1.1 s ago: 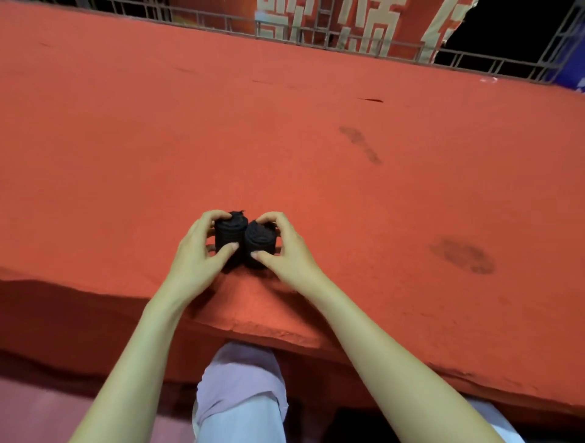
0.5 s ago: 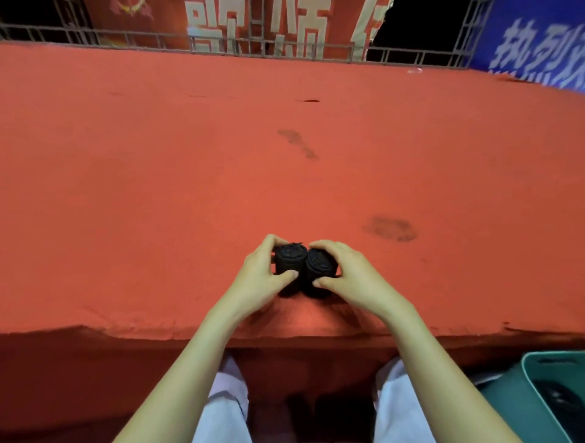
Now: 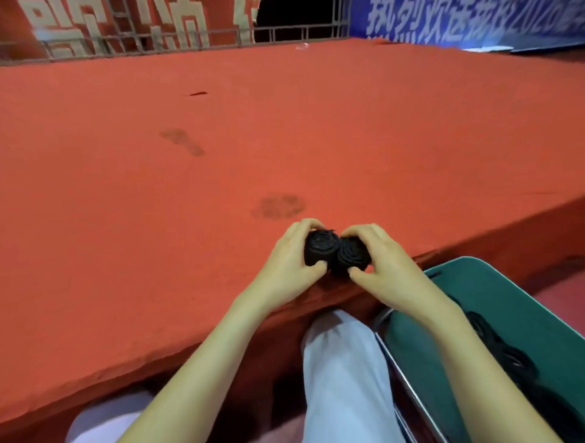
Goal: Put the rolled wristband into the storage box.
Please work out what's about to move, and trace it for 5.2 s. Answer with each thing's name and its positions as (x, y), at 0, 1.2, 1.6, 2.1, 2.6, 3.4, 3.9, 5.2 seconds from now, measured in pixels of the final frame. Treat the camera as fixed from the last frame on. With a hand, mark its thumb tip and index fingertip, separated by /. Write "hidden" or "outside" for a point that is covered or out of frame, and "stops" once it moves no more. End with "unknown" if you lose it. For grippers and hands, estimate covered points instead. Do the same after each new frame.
rolled black wristband: (322, 249) (552, 413) (541, 432) outside outside outside outside outside
rolled black wristband: (353, 256) (553, 439) (548, 432) (536, 428) (529, 433) outside outside outside
left hand: (324, 263)/(327, 232) (519, 432)/(523, 394) outside/(515, 405) outside/(492, 410) (512, 432)/(490, 397) outside outside outside
right hand: (356, 270)/(341, 239) outside/(523, 408) outside/(528, 406) outside/(513, 390) outside/(518, 411) outside outside outside

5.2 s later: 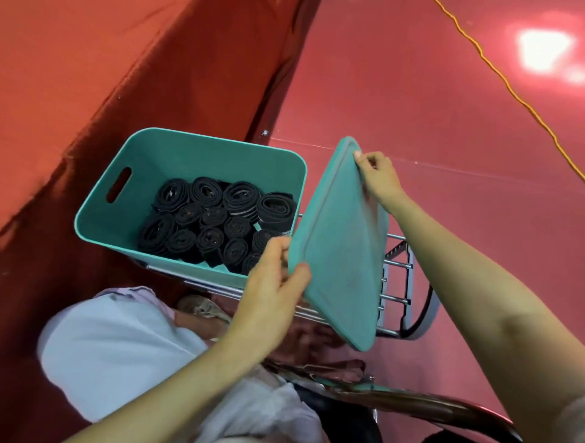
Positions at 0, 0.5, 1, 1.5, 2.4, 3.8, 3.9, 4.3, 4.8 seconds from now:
teal plastic box lid: (342, 242) (248, 206) (217, 210) (204, 198) (198, 202) (198, 208) (200, 208) (196, 208) (192, 208)
left hand: (308, 263)/(309, 250) (130, 161)/(131, 160) (130, 203)/(107, 187) (124, 164)/(115, 142) (126, 166)/(114, 152) (128, 180)/(117, 174) (125, 185)/(120, 179) (169, 187)/(130, 165) (164, 197)/(132, 167)
right hand: (354, 153)/(358, 165) (332, 139)/(331, 127) (309, 161)/(306, 142) (299, 190)/(306, 164) (279, 190)/(307, 162) (272, 148)/(275, 156) (273, 149)/(275, 155) (260, 142)/(277, 157) (200, 210)/(212, 168)

